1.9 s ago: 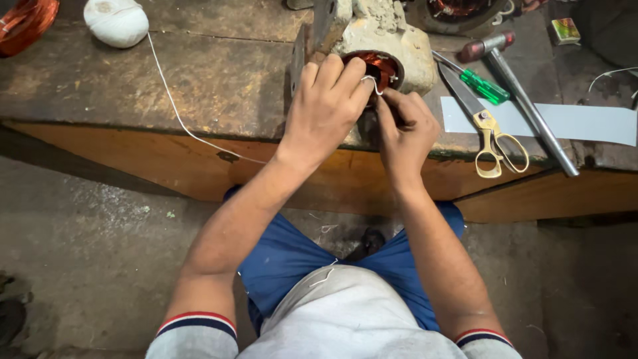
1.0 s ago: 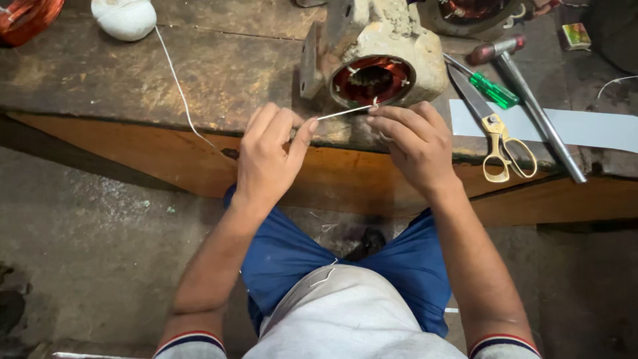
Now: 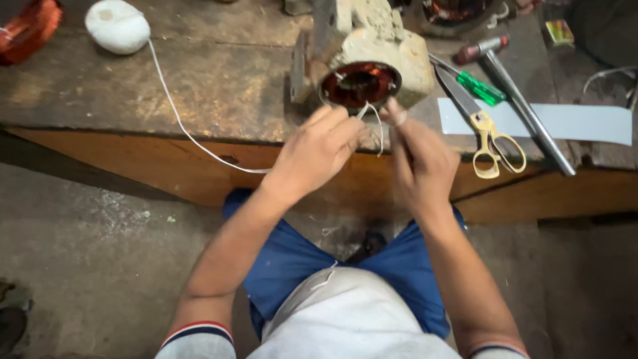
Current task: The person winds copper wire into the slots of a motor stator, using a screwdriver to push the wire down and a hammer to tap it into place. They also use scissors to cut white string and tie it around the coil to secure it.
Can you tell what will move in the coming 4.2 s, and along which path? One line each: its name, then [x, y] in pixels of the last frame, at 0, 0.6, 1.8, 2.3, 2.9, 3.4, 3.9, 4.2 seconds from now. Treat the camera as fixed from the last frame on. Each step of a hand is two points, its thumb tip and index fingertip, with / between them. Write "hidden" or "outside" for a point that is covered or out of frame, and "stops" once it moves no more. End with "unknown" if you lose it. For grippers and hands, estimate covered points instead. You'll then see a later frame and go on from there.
brass-handled scissors: [481, 122] [481, 122] [448, 206] [391, 203] [374, 167] [374, 165] [365, 167] [412, 196]
white string: [239, 168] [262, 113] [236, 174] [228, 163] [227, 154] [220, 161] [216, 161] [208, 152]
left hand: [365, 140]/[357, 133] [237, 97]/[224, 99] [376, 116]/[360, 112] [354, 124]/[355, 109] [349, 123]/[353, 108] [347, 118]/[351, 106] [335, 121]/[339, 113] [310, 116]/[312, 109]
right hand: [388, 140]/[386, 114] [392, 144]/[400, 134] [423, 235]/[429, 242] [389, 241]/[391, 243] [392, 197]/[379, 206] [394, 189]/[379, 205] [373, 202]/[378, 212] [408, 234]/[412, 233]

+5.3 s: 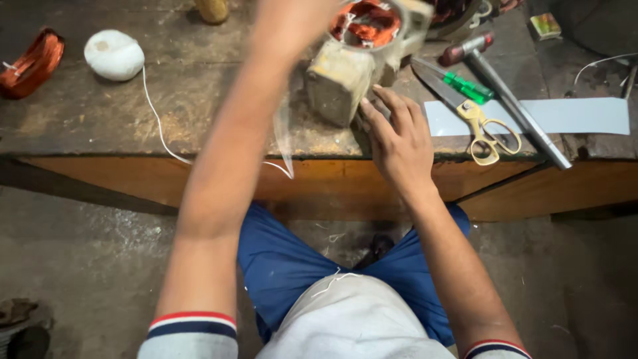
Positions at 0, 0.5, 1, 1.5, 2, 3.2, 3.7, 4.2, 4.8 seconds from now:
motor stator housing with copper windings: hidden [354, 47] [333, 55] [252, 60] [285, 63] [288, 69] [288, 69] [284, 70] [280, 72]
white string: hidden [219, 164] [212, 158] [173, 180] [173, 180] [173, 180] [173, 180] [173, 180] [150, 190]
right hand: [364, 122]/[366, 94] [385, 124]/[387, 115] [420, 123]/[412, 129] [410, 117]/[403, 129] [348, 127]/[349, 104] [319, 104]/[308, 89] [326, 104]/[316, 92] [318, 110]/[314, 93] [349, 127]/[342, 116]

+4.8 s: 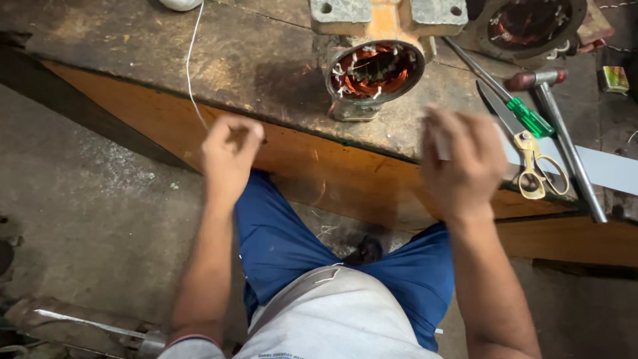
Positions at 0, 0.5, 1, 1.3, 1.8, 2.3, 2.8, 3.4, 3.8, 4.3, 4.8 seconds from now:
white string: [201, 118] [191, 137] [221, 122] [227, 125] [262, 151] [275, 154] [312, 199] [312, 185] [286, 143] [270, 125] [258, 130]
left hand: [263, 129]/[258, 124] [256, 163]/[252, 150] [359, 118]/[363, 98] [369, 95]/[385, 59] [377, 167]/[387, 151] [370, 147]/[403, 135] [374, 62]/[385, 39] [345, 67]/[361, 59] [403, 73]/[404, 55] [384, 79]/[400, 48] [378, 81]/[388, 59]
right hand: [431, 114]/[433, 101] [410, 104]/[393, 98] [461, 79]/[443, 82] [509, 51]/[501, 37] [374, 207]/[368, 198] [368, 198]/[387, 184] [424, 216]/[421, 210] [433, 192]/[436, 187] [426, 191]/[430, 187] [413, 103]/[419, 100] [395, 83]/[384, 81]

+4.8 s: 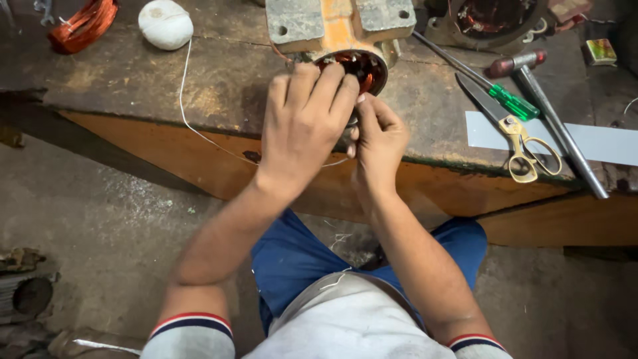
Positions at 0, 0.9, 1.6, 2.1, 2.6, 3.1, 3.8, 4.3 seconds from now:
white string: [239, 158] [229, 153] [242, 149] [248, 148] [245, 135] [265, 150] [271, 167] [264, 169]
left hand: [341, 98]/[345, 77] [328, 83]/[330, 82] [336, 107]/[338, 91] [349, 93]/[348, 85] [341, 103]/[337, 81] [356, 96]/[350, 58] [349, 91]/[355, 69] [356, 205]/[357, 208]
right hand: [364, 97]/[354, 96] [370, 109]/[352, 93] [371, 124]/[359, 104] [384, 143]/[383, 132] [377, 174]/[380, 171] [350, 245]/[350, 239] [369, 217]/[369, 211] [386, 206]/[387, 189]

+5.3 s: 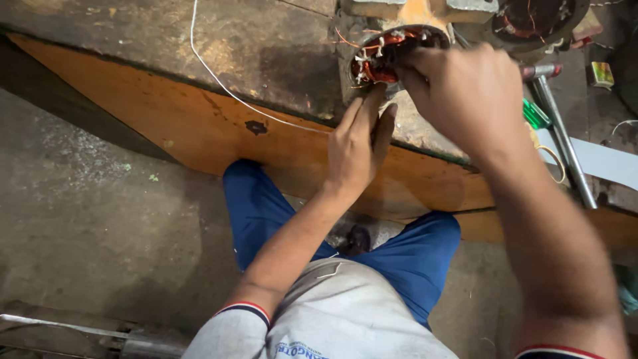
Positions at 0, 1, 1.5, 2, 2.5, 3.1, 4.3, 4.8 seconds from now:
white string: [264, 114] [284, 138] [278, 133] [269, 124] [261, 120] [290, 133] [348, 109] [335, 110]
left hand: [391, 110]/[382, 85] [398, 156]/[399, 153] [398, 112]/[401, 93] [383, 108]/[378, 88] [388, 100]/[379, 87] [397, 118]/[392, 114] [395, 154]/[396, 146] [387, 135]/[375, 120]
right hand: [404, 70]/[412, 65] [419, 175]/[419, 163] [398, 177]/[391, 167] [412, 70]/[415, 72] [408, 67]/[406, 68] [411, 133]/[421, 125] [404, 170]/[421, 160] [404, 124]/[417, 116]

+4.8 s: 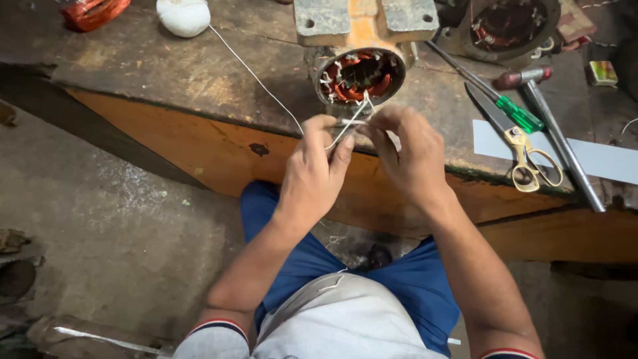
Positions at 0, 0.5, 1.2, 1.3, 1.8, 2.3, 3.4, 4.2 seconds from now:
brass-handled scissors: [515, 138] [515, 138] [515, 138] [515, 138] [515, 138] [515, 138] [513, 140] [373, 188]
white string: [297, 124] [289, 111] [286, 111] [285, 113] [283, 107] [285, 118] stops
left hand: [348, 142]/[336, 128] [357, 134]/[355, 124] [352, 135]/[350, 118] [352, 134]/[351, 120] [356, 120]/[346, 104] [338, 121]/[321, 135] [361, 124]/[359, 116] [348, 114]/[344, 114]
right hand: [367, 130]/[375, 121] [384, 132]/[365, 119] [387, 135]/[367, 116] [388, 135]/[367, 117] [379, 131]/[377, 111] [415, 106]/[412, 99] [501, 185]/[512, 173] [395, 216]/[383, 229]

